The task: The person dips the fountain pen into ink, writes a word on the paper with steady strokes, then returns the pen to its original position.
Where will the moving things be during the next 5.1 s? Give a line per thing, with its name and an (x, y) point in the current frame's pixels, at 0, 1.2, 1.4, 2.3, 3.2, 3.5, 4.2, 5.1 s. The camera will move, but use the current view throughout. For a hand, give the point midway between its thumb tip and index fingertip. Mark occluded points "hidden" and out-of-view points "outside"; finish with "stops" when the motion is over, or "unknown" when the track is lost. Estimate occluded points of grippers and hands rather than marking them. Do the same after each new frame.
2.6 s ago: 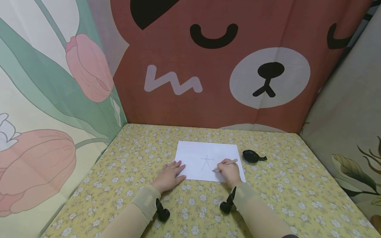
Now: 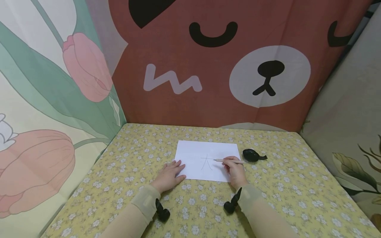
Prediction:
slim beige pen: (229, 161) (238, 161) (240, 162) (259, 160) (269, 164) (268, 163) (265, 163) (264, 163)
right hand: (225, 160) (238, 160) (243, 160) (261, 160) (270, 163) (269, 163) (269, 167) (268, 167)

